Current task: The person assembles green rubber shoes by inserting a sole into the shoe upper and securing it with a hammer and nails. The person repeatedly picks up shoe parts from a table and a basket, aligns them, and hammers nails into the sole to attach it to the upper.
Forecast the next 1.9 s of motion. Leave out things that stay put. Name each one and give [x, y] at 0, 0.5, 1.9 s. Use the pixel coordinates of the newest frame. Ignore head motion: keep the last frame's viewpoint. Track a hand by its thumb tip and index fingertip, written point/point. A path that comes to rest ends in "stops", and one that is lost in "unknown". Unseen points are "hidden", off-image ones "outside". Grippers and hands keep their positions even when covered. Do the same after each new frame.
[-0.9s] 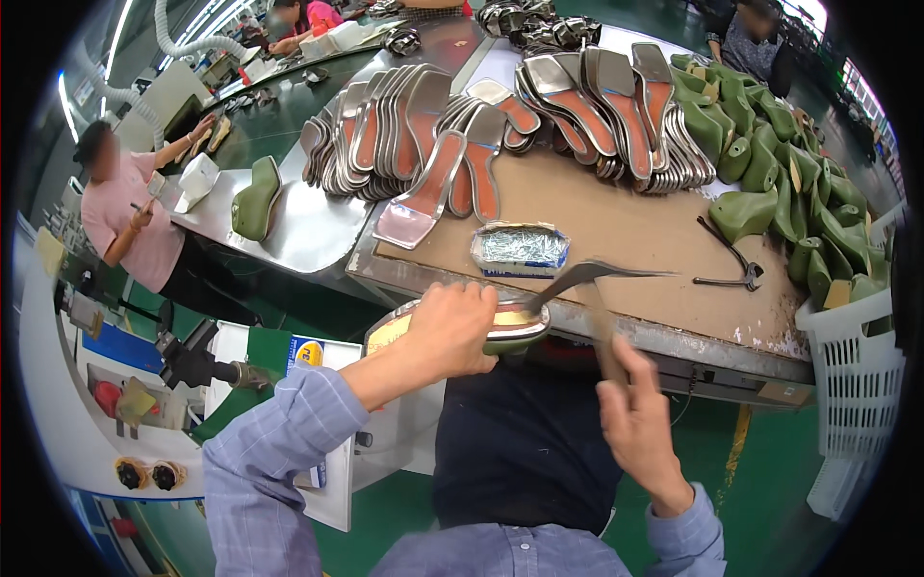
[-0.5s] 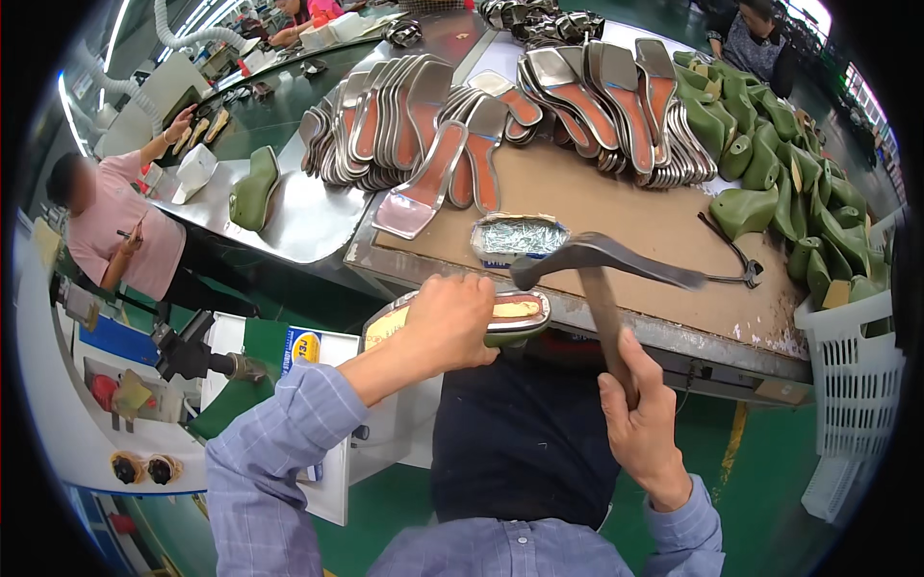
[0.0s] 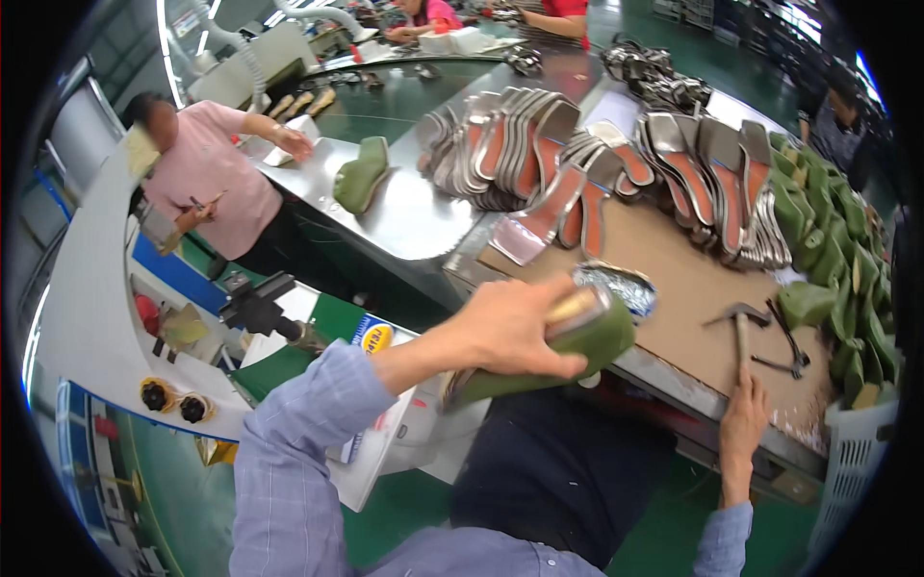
green shoe last with attached insole: [546, 346] [376, 209] [389, 165]
left hand: [572, 361]/[560, 294] [392, 232]/[377, 229] [680, 215]/[659, 184]

